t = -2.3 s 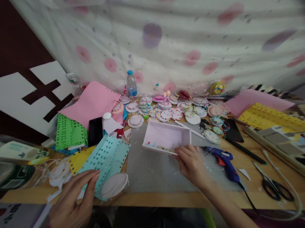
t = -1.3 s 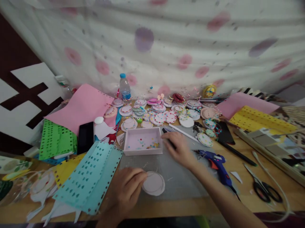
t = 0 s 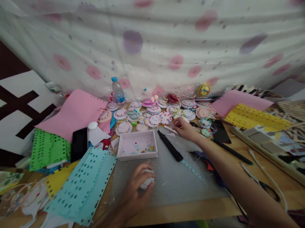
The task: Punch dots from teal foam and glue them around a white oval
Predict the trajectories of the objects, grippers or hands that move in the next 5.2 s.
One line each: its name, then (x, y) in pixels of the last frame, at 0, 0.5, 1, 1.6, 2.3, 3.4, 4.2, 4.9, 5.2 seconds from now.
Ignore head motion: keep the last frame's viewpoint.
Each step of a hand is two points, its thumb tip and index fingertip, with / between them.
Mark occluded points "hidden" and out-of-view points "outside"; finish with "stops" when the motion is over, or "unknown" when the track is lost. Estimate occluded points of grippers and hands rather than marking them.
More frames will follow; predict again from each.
white foam oval: (147, 179) (149, 173) (145, 170) (145, 170) (145, 170) (145, 170) (145, 170) (149, 169) (150, 167)
purple tweezers: (171, 130) (154, 151) (157, 149) (149, 154) (162, 151) (166, 190) (201, 184) (200, 186) (178, 174)
left hand: (152, 182)/(158, 178) (145, 171)/(151, 168) (130, 161)/(134, 157) (127, 167)/(133, 163) (130, 158)/(133, 154) (136, 178)/(138, 178) (143, 196)/(148, 180) (143, 174)/(147, 172) (147, 178)/(151, 175)
right hand: (173, 127)/(172, 124) (154, 152)/(153, 152) (158, 152)/(156, 152) (150, 154)/(145, 152) (159, 152)/(167, 153) (165, 190)/(181, 197) (196, 184)/(216, 191) (195, 184)/(213, 190) (179, 174)/(184, 172)

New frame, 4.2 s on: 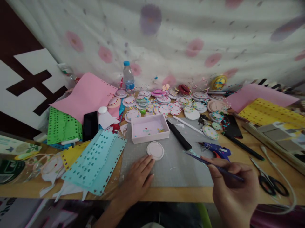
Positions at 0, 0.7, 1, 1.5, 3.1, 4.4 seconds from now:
purple tweezers: (214, 167) (213, 168) (187, 159) (174, 152) hidden (144, 164)
tiny teal dot: hidden hidden (175, 156) (164, 149) hidden (138, 147)
left hand: (151, 176)/(157, 162) (153, 155)/(157, 154) (156, 161)/(159, 158) (155, 159)/(157, 157) (163, 166)/(170, 170) (145, 149)/(146, 159)
right hand: (210, 166)/(231, 173) (208, 166)/(227, 173) (189, 159)/(193, 158) (176, 152)/(179, 152) unknown

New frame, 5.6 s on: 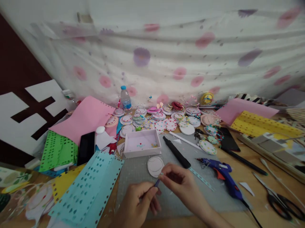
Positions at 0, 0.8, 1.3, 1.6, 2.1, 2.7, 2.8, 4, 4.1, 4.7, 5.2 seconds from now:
purple tweezers: (155, 186) (150, 183) (150, 183) (150, 183) (149, 187) (149, 187) (149, 186) (149, 186) (149, 186) (152, 182) (152, 179)
blue hot glue gun: (222, 171) (222, 169) (204, 169) (192, 169) (182, 174) (182, 173) (182, 174) (183, 176) (184, 176) (192, 170) (191, 169)
tiny teal dot: (161, 177) (154, 173) (154, 174) (154, 176) stops
left hand: (159, 187)/(161, 202) (153, 185)/(154, 194) (153, 186)/(154, 195) (152, 187)/(154, 195) (152, 188)/(155, 195) (152, 188)/(155, 195) (152, 188)/(156, 195) (151, 188)/(155, 195) (151, 187)/(155, 194) (147, 189)/(150, 180) (147, 185)/(151, 179)
right hand: (159, 175)/(162, 179) (222, 176)/(234, 179) unknown

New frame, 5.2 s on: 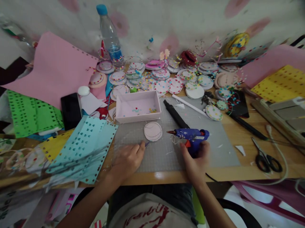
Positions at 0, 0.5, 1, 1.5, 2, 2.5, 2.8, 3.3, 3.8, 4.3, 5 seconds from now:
purple tweezers: (146, 144) (147, 144) (147, 144) (147, 143) (146, 146) (145, 147) (145, 147) (145, 147) (142, 147) (129, 131) (128, 128)
blue hot glue gun: (192, 136) (192, 136) (187, 133) (174, 131) (173, 131) (173, 131) (173, 130) (173, 131) (175, 130) (204, 131) (201, 130)
left hand: (141, 149)/(145, 144) (142, 148)/(145, 143) (142, 149)/(145, 143) (143, 149)/(145, 143) (145, 150)/(145, 144) (145, 149)/(146, 142) (145, 149)/(146, 141) (145, 148)/(146, 141) (139, 150)/(144, 141) (129, 127)/(130, 126) (127, 131)/(133, 128)
right hand: (182, 144)/(194, 144) (182, 144)/(193, 144) (183, 137)/(181, 138) (168, 138)/(169, 136) (166, 138)/(169, 135) (165, 138)/(169, 135) (165, 138)/(169, 135) (165, 138)/(169, 135) (167, 137)/(170, 136) (193, 134)/(194, 138) (191, 133)/(193, 136)

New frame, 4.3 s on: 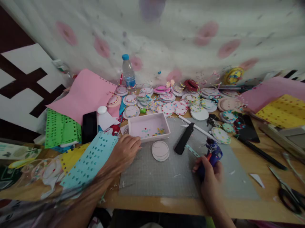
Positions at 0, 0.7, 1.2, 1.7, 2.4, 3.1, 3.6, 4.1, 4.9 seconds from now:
purple tweezers: (140, 148) (139, 145) (145, 127) (144, 126) (142, 124) (143, 125) (143, 124) (140, 126) (152, 174)
blue hot glue gun: (213, 154) (210, 153) (208, 151) (207, 150) (206, 150) (207, 150) (208, 150) (213, 152) (175, 153)
tiny red dot: (145, 129) (146, 128) (146, 128) (146, 128) (146, 128) (146, 128) (147, 125) (145, 123) hidden
left hand: (140, 144)/(141, 143) (139, 148)/(144, 146) (143, 128)/(143, 127) (138, 125)/(137, 128) (138, 124)/(136, 126) (141, 124)/(137, 128) (140, 124)/(138, 127) (140, 128)/(139, 136) (154, 174)/(155, 186)
right hand: (202, 156)/(202, 160) (199, 155)/(202, 158) (198, 155)/(201, 157) (197, 154)/(200, 158) (197, 153)/(201, 157) (197, 153)/(201, 157) (197, 153)/(201, 157) (196, 154)/(202, 156) (162, 168)/(168, 163)

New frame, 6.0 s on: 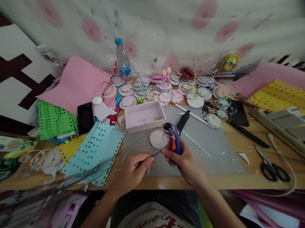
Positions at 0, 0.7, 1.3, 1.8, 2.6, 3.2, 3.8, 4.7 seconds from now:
purple tweezers: (151, 157) (147, 153) (152, 152) (153, 152) (153, 152) (152, 152) (165, 165) (172, 163)
blue hot glue gun: (174, 137) (188, 136) (189, 142) (189, 143) (188, 143) (202, 142) (209, 137) (209, 137)
tiny red dot: hidden (155, 146) (159, 147) (160, 147) (159, 146) (158, 146) (162, 142) (160, 139)
left hand: (152, 157)/(149, 172) (150, 153)/(152, 162) (155, 153)/(156, 161) (154, 153)/(156, 161) (154, 152)/(156, 160) (154, 152)/(155, 161) (164, 156)/(164, 159) (166, 151)/(168, 142)
right hand: (162, 149)/(170, 145) (179, 148)/(187, 142) (184, 150)/(190, 148) (184, 151)/(191, 148) (183, 152)/(190, 150) (192, 149)/(203, 146) (195, 163)/(202, 150) (168, 164)/(165, 159)

